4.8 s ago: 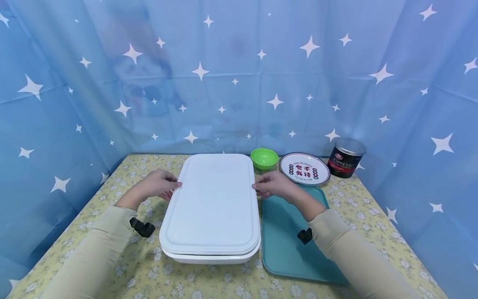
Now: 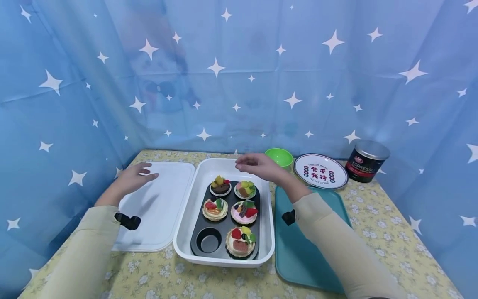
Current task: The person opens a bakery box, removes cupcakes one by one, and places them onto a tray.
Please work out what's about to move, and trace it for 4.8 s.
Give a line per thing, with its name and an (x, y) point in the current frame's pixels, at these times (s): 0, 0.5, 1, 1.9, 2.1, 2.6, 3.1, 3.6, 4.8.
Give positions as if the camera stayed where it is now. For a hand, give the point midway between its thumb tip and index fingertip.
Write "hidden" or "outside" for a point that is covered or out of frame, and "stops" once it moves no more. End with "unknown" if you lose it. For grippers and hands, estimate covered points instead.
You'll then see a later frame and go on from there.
dark cupcake with yellow and green fruit topping: (245, 189) (245, 189) (245, 189) (245, 189) (249, 193) (248, 192) (248, 189) (251, 183) (285, 178)
left hand: (160, 170) (198, 173) (203, 177) stops
right hand: (242, 166) (249, 183) (247, 194) (250, 190) (252, 190) (250, 190) (249, 187) (250, 182) (283, 179)

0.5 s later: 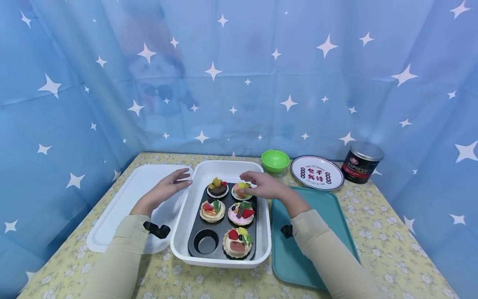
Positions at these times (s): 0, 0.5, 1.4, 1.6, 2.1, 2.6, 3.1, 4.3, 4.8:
dark cupcake with yellow and green fruit topping: (241, 192) (241, 192) (241, 192) (245, 193) (244, 192) (244, 189) (247, 183) (280, 179) (288, 182)
right hand: (246, 184) (244, 195) (247, 191) (249, 191) (247, 191) (246, 188) (247, 183) (279, 180) (287, 181)

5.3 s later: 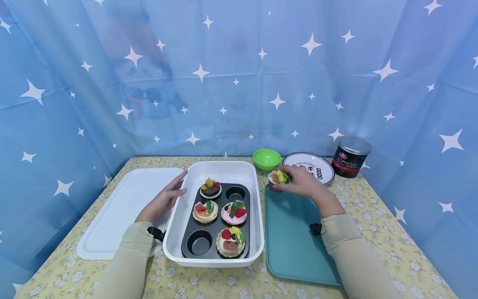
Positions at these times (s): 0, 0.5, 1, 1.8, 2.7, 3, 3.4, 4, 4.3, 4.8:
right hand: (281, 179) (281, 182) (280, 185) (279, 184) (260, 188) (246, 215) (235, 235) (231, 244) stops

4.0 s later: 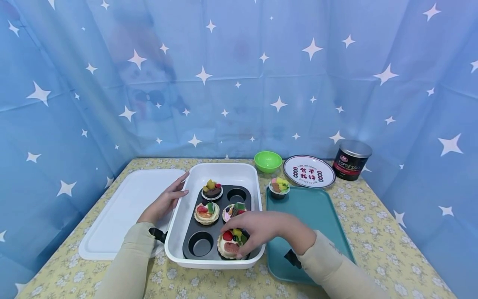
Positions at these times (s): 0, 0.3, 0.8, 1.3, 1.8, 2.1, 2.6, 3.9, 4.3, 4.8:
cream cupcake with strawberry and wafer: (232, 244) (232, 245) (231, 245) (231, 245) (230, 246) (230, 246) (230, 236) (250, 216) (268, 203) (285, 191)
right hand: (233, 245) (232, 247) (232, 247) (233, 247) (233, 248) (233, 248) (231, 239) (252, 216) (270, 204) (288, 191)

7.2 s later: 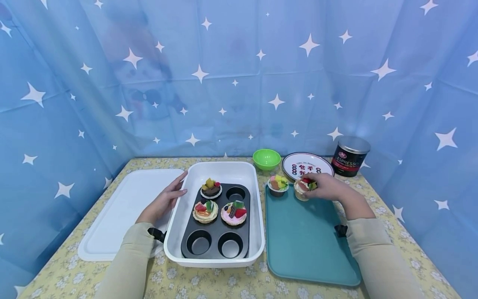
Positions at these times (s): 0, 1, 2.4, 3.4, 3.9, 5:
right hand: (308, 188) (306, 185) (294, 182) (253, 196) (244, 205) (237, 215)

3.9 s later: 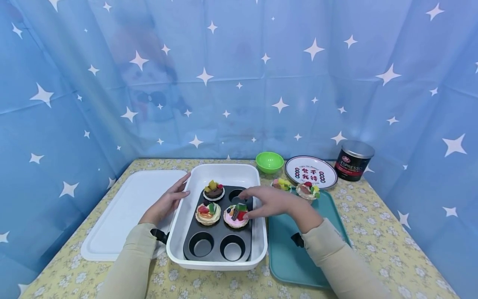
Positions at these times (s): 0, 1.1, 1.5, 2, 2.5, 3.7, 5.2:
pink frosted cupcake with fruit: (236, 216) (236, 216) (236, 216) (236, 217) (236, 217) (235, 215) (268, 189)
right hand: (247, 207) (239, 217) (240, 217) (240, 218) (240, 218) (240, 215) (270, 192)

